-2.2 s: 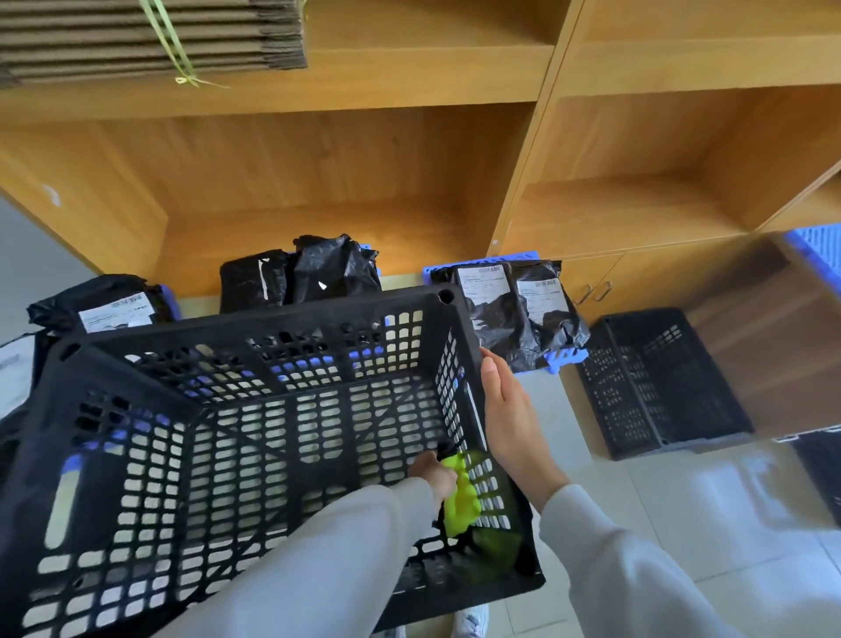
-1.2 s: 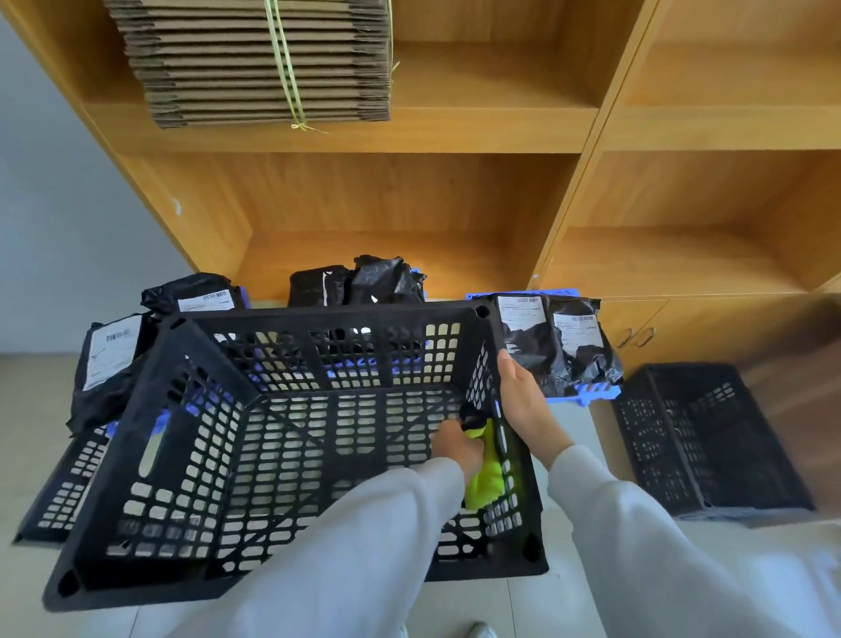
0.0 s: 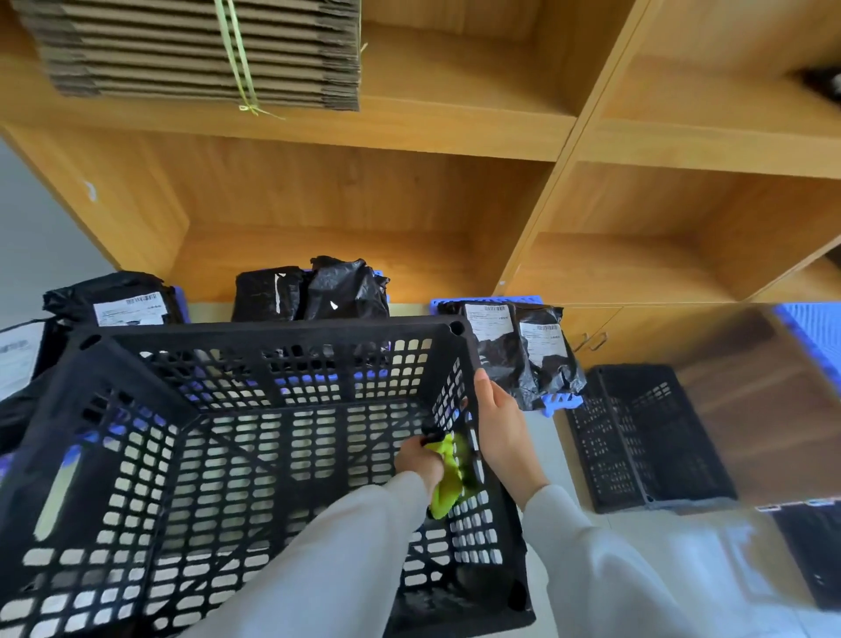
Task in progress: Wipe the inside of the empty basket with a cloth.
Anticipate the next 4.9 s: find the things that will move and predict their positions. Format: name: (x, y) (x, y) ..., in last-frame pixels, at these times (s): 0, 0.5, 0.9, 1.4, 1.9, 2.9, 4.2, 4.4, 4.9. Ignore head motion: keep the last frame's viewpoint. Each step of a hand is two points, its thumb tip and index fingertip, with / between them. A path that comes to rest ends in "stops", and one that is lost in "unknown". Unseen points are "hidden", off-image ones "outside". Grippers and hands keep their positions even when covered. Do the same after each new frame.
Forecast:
lime green and black cloth: (448, 474) (456, 457) (448, 446) (438, 450) (445, 434) (442, 405) (441, 380) (441, 371) (442, 362)
left hand: (430, 454)/(437, 445) (448, 426)/(455, 427) (431, 422)/(431, 418) (425, 434)/(421, 426) (438, 412)/(437, 402) (432, 391)/(411, 391) (445, 360)/(421, 376) (448, 349)/(424, 358) (431, 349)/(407, 360)
right hand: (483, 369)/(466, 396) (483, 370)/(463, 394) (478, 370)/(461, 394) (484, 373)/(467, 397) (482, 371)/(468, 401) (483, 371)/(465, 393) (481, 375)/(464, 388) (478, 373)/(465, 382) (474, 303)/(467, 297)

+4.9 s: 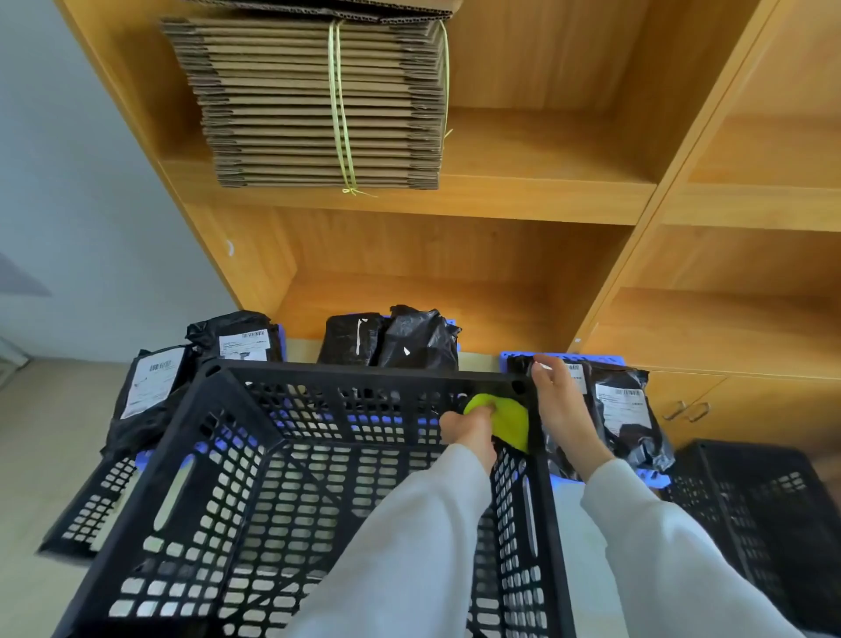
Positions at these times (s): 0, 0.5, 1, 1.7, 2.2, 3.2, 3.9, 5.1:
lime green and black cloth: (503, 420) (494, 447) (477, 460) (474, 412) (462, 418) (446, 457) (435, 413) (406, 453)
left hand: (493, 405)/(469, 413) (468, 438)/(458, 441) (458, 451)/(439, 449) (459, 408)/(442, 404) (442, 406)/(422, 403) (425, 449)/(411, 443) (421, 403)/(404, 398) (383, 445)/(376, 446)
right hand: (537, 364)/(532, 357) (514, 355)/(507, 373) (518, 361)/(507, 374) (519, 374)/(513, 377) (519, 375)/(513, 373) (518, 367)/(507, 379) (509, 371)/(506, 362) (426, 354)/(441, 389)

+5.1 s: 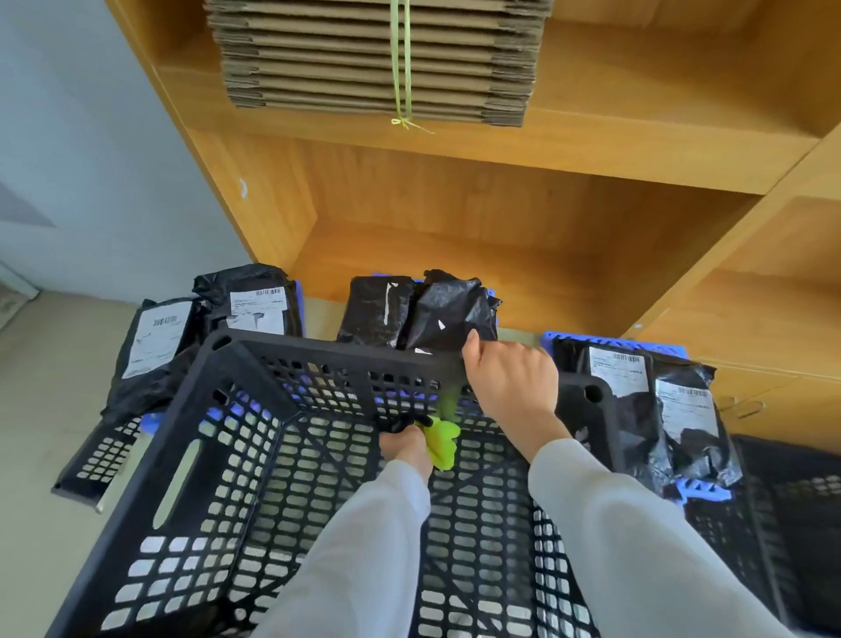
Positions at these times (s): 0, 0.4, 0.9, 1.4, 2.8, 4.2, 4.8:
lime green and black cloth: (438, 442) (434, 438) (415, 403) (409, 412) (391, 410) (354, 431) (343, 411)
left hand: (413, 432)/(403, 431) (408, 426)/(398, 434) (397, 385)/(376, 387) (389, 394)/(368, 394) (371, 402)/(355, 398) (326, 424)/(326, 418) (328, 395)/(305, 393)
right hand: (478, 340)/(495, 385) (476, 338)/(493, 382) (478, 341)/(496, 376) (488, 345)/(487, 346) (485, 349)/(483, 355) (408, 337)/(408, 346) (412, 350)/(395, 325)

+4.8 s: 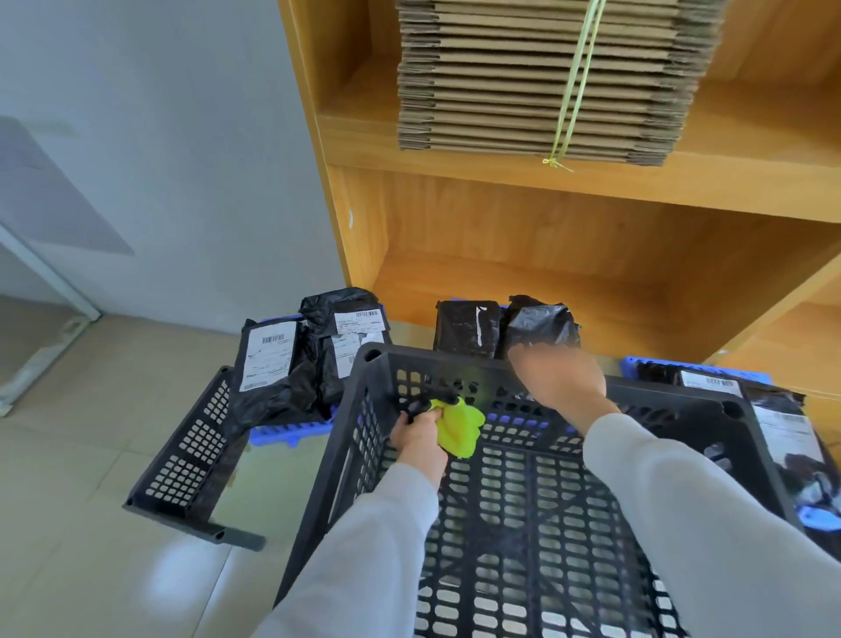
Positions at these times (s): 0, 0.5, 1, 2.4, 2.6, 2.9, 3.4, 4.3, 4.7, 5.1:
lime green and black cloth: (456, 426) (441, 394) (436, 430) (436, 393) (446, 413) (458, 472) (482, 502) (447, 508) (441, 491) (457, 468)
left hand: (445, 410)/(415, 409) (427, 380)/(407, 368) (418, 420)/(392, 414) (416, 373)/(400, 361) (432, 387)/(422, 380) (458, 443)/(440, 419) (461, 478)/(458, 460) (455, 472)/(432, 449) (429, 437)/(415, 422) (353, 447)/(350, 396)
right hand: (543, 366)/(522, 343) (549, 375)/(529, 356) (551, 370)/(531, 346) (525, 346)/(521, 369) (508, 366)/(494, 351) (474, 438)/(467, 424) (522, 460)/(515, 469) (472, 470)/(486, 433) (443, 474)/(457, 478) (457, 452)/(476, 455)

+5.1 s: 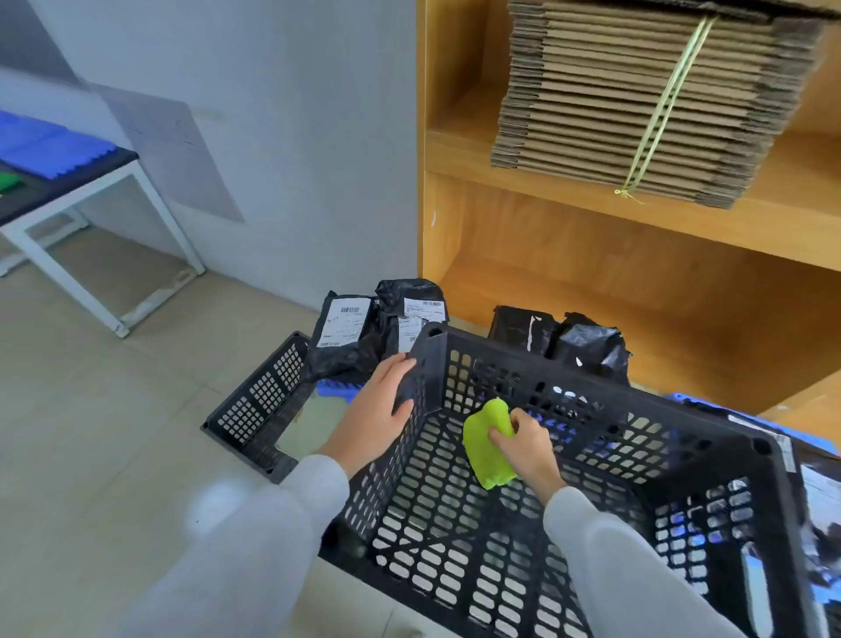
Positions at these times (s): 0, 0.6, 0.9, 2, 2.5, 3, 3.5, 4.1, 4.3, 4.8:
lime green and black cloth: (489, 443) (442, 427) (452, 427) (419, 468) (391, 550) (413, 503) (450, 434) (413, 525) (415, 562) (437, 556)
left hand: (409, 398)/(414, 358) (402, 394)/(396, 356) (402, 395)/(398, 359) (399, 393)/(392, 360) (397, 393)/(390, 361) (399, 393)/(392, 362) (399, 394)/(393, 357) (399, 396)/(396, 350) stops
right hand: (491, 431)/(508, 436) (435, 434)/(444, 425) (444, 445)/(453, 441) (428, 481)/(419, 467) (403, 561)/(382, 553) (441, 504)/(413, 495) (478, 461)/(461, 443) (433, 544)/(417, 530) (433, 574)/(414, 565) (455, 547)/(429, 552)

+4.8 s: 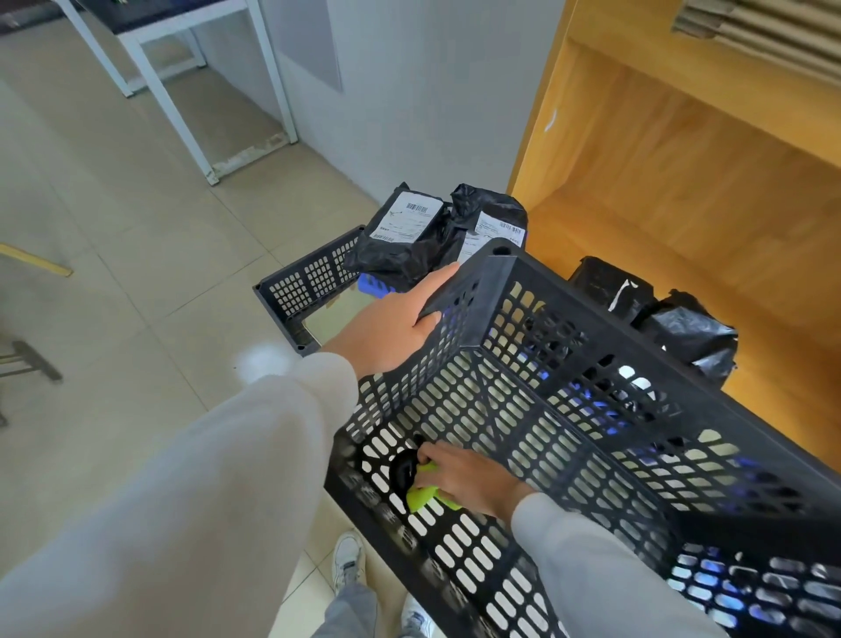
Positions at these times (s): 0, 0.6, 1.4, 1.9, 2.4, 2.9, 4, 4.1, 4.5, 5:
lime green and black cloth: (420, 487) (504, 399) (432, 489) (457, 496) (515, 414) (481, 486) (526, 459) (535, 443) (554, 442) (492, 524)
right hand: (441, 486)/(414, 479) (545, 421)/(511, 399) (446, 516)/(431, 488) (495, 499)/(456, 495) (566, 460)/(538, 426) (485, 499)/(486, 477) (574, 495)/(536, 462) (583, 489)/(547, 446) (580, 488)/(575, 458) (500, 539)/(499, 511)

